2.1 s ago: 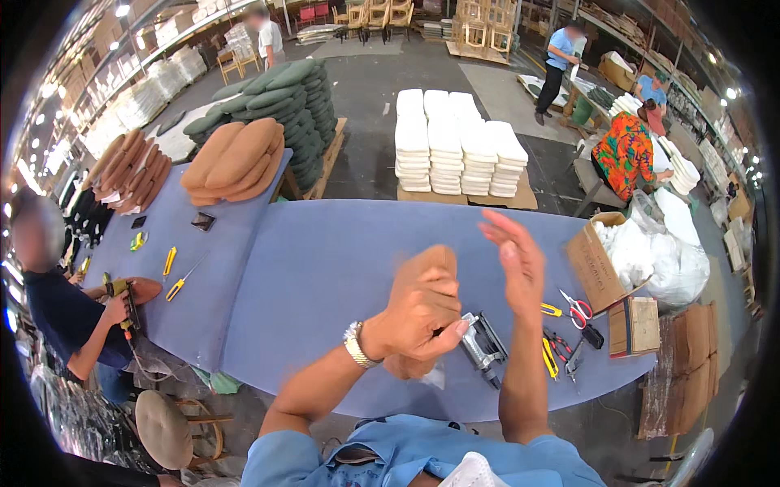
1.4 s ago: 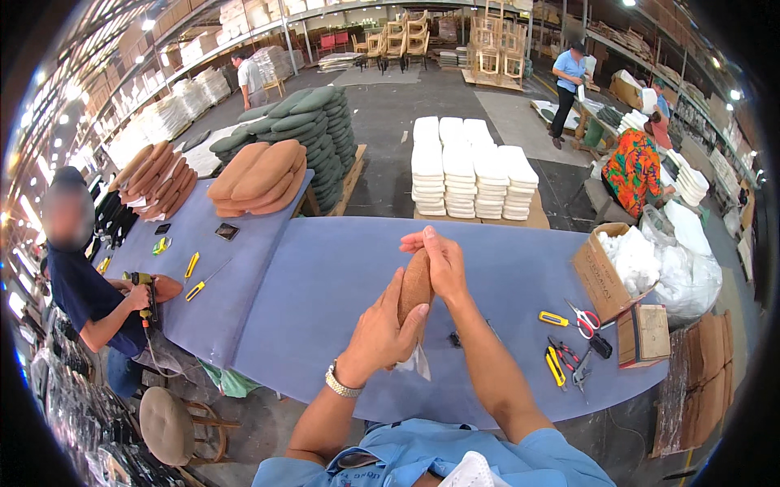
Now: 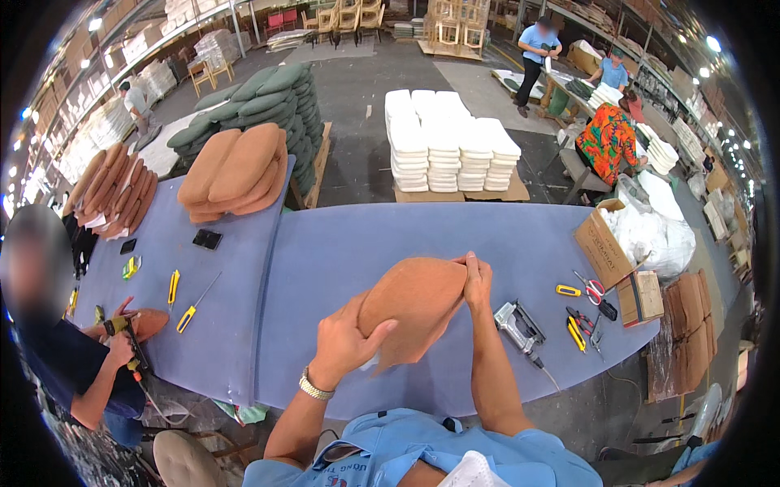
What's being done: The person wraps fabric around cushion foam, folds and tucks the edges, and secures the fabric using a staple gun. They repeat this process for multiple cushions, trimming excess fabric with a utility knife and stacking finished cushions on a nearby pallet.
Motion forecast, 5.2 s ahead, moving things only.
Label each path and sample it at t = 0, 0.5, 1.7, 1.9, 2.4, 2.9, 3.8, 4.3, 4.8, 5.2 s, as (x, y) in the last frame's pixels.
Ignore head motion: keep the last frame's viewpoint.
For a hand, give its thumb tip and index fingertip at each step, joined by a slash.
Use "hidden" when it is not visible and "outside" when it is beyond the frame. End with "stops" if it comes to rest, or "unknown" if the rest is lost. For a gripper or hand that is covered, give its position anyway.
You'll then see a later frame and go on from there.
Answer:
brown fabric-covered cushion: (411, 309) (378, 345) (458, 350) (491, 363) (447, 323) (361, 320) (347, 352) (366, 359) (369, 360) (429, 315)
left hand: (396, 326)/(370, 293) (348, 365)/(322, 339) (438, 356)/(434, 321) (491, 338)/(493, 290) (429, 319)/(422, 280) (324, 291)/(317, 275) (323, 292)/(327, 308) (384, 304)/(374, 324) (338, 340)/(333, 295) (441, 390)/(405, 363)
right hand: (470, 252)/(455, 263) (445, 279)/(436, 283) (500, 289)/(492, 301) (527, 299)/(514, 303) (486, 249)/(483, 257) (365, 326)/(382, 278) (349, 342)/(373, 342) (405, 347)/(410, 356) (408, 384)/(408, 386) (478, 325)/(457, 338)

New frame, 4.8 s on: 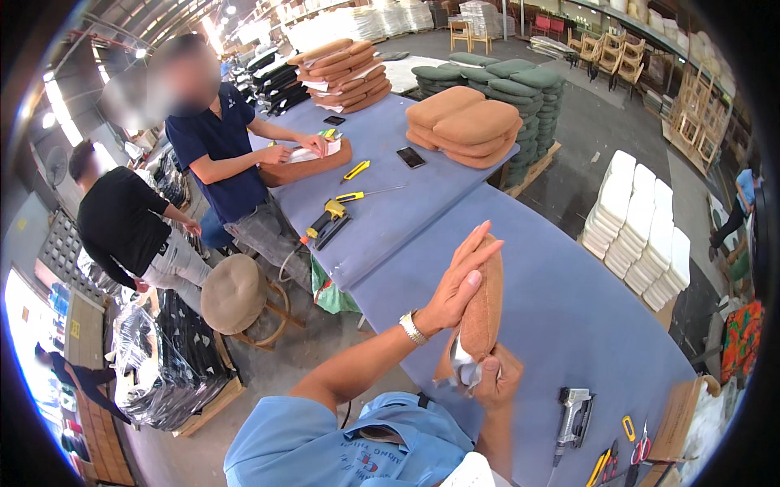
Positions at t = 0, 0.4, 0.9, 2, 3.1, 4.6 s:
brown fabric-covered cushion: (480, 312) (542, 328) (542, 332) (566, 374) (585, 349) (580, 334)
left hand: (477, 274)/(498, 244) (493, 395)/(491, 351) (462, 375)/(465, 361) (549, 400)/(542, 397) (594, 321)/(606, 310) (586, 290)/(584, 299)
right hand: (488, 355)/(481, 363) (567, 366)/(543, 365) (573, 375)/(550, 373) (616, 332)/(600, 332) (608, 317)/(589, 327) (590, 300)/(581, 303)

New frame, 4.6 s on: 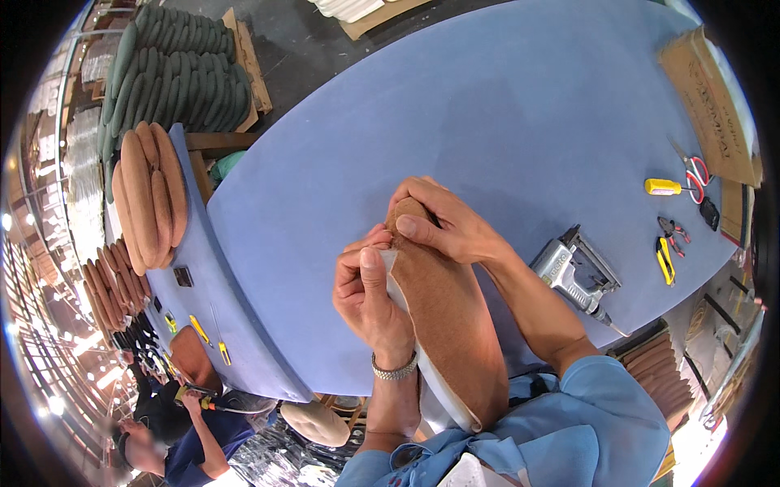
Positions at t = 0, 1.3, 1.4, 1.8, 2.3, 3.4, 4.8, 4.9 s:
brown fabric-covered cushion: (441, 319) (457, 305) (459, 306) (457, 317) (448, 331) (463, 313) (430, 307) (428, 312)
silver pneumatic staple gun: (576, 270) (576, 270) (576, 270) (576, 270) (576, 270) (585, 265) (469, 277) (467, 278)
left hand: (363, 251)/(385, 250) (419, 260)/(423, 265) (422, 261)/(426, 265) (416, 245)/(417, 259) (398, 208)/(441, 202) (460, 252)/(449, 191) (387, 165)/(453, 179) (402, 141)/(466, 190)
right hand: (394, 228)/(397, 219) (446, 170)/(412, 198) (456, 177)/(416, 197) (437, 221)/(425, 188) (420, 250)/(426, 186) (557, 288)/(542, 213) (475, 330)/(417, 219) (477, 324)/(412, 223)

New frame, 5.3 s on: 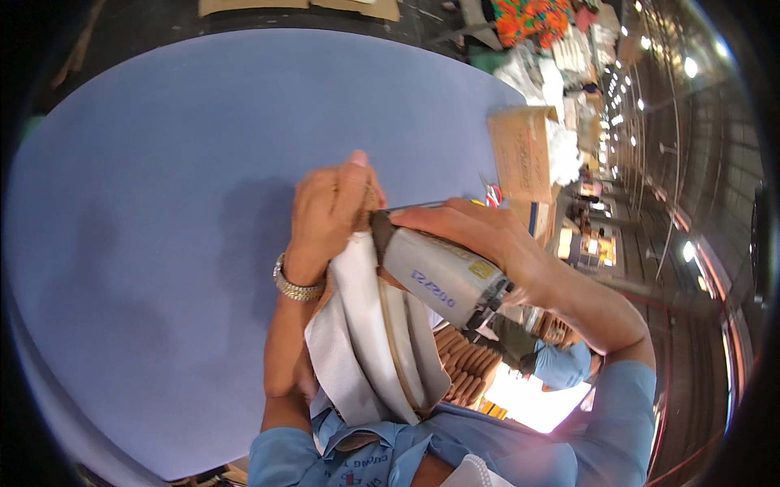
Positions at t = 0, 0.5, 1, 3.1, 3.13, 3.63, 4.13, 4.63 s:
brown fabric-covered cushion: (372, 321) (352, 352) (322, 333) (534, 424) (531, 425) (508, 426) (509, 470) (453, 447)
silver pneumatic staple gun: (441, 273) (381, 255) (417, 269) (451, 278) stops
left hand: (355, 151)/(371, 203) (286, 140)/(292, 173) (249, 134)/(269, 184) (542, 433)/(533, 443) (544, 433)/(537, 443) (532, 447)/(513, 457) outside outside
right hand: (440, 315)/(400, 214) (390, 278)/(365, 215) (402, 279)/(411, 240) (535, 410)/(574, 404) (531, 412)/(568, 403) (551, 403)/(537, 371) (532, 466)/(521, 438) outside

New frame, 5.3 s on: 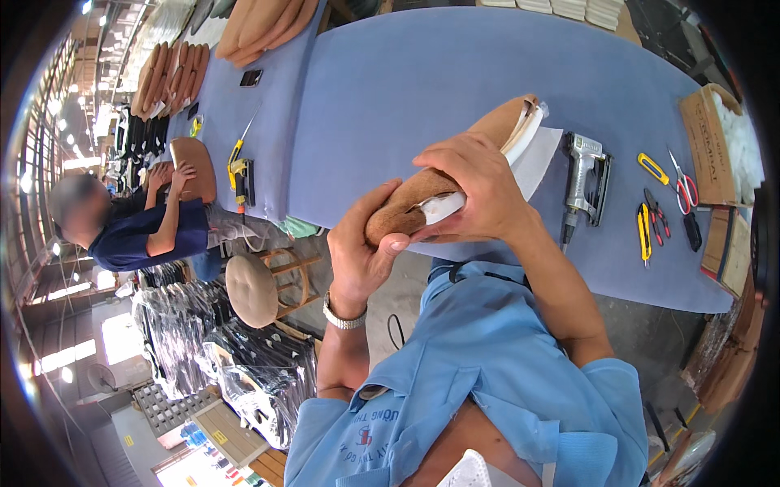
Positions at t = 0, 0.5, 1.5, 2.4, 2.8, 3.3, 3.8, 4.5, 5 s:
brown fabric-covered cushion: (457, 177) (471, 143) (435, 168) (434, 104) (430, 142) (442, 161) (450, 149) (409, 176) (429, 225)
left hand: (419, 234)/(390, 183) (433, 184)/(415, 136) (349, 229)/(339, 197) (445, 230)/(401, 198) (456, 215)/(394, 164) (446, 181)/(420, 151) (463, 156)/(402, 110) (358, 182)/(376, 174) (420, 255)/(428, 274)
right hand: (414, 229)/(422, 167) (429, 188)/(443, 123) (494, 153)/(498, 153) (456, 92)/(449, 87) (484, 107)/(467, 103) (489, 110)/(470, 111) (493, 94)/(477, 96) (490, 195)/(489, 195) (524, 165)/(518, 152)

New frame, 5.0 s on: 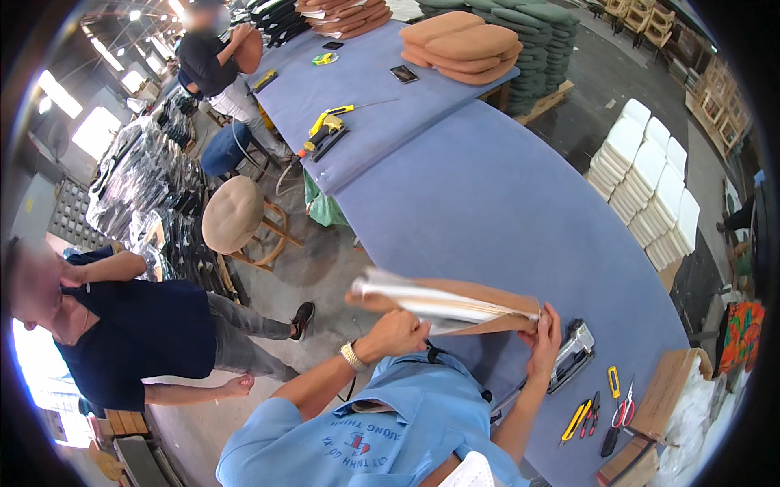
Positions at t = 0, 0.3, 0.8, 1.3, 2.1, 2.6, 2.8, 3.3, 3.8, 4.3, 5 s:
brown fabric-covered cushion: (448, 304) (458, 317) (497, 332) (489, 334) (480, 334) (481, 335) (481, 334) (488, 323) (466, 325) (470, 322) (494, 335)
left hand: (430, 320)/(418, 338) (430, 345)/(420, 358) (503, 342)/(522, 327) (522, 325)/(542, 310) (515, 335)/(554, 308) (520, 332)/(548, 308) (518, 333)/(543, 310) (534, 343)/(558, 325) (510, 352)/(550, 319) (521, 326)/(558, 300) (540, 343)/(564, 330)
right hand: (544, 317)/(543, 305) (544, 304)/(546, 292) (519, 331)/(558, 313) (525, 334)/(532, 335) (532, 329)/(534, 328) (538, 320)/(538, 329) (543, 320)/(539, 327) (546, 323)/(538, 334) (548, 331)/(538, 345) (558, 315)/(548, 329) (564, 345)/(562, 339)

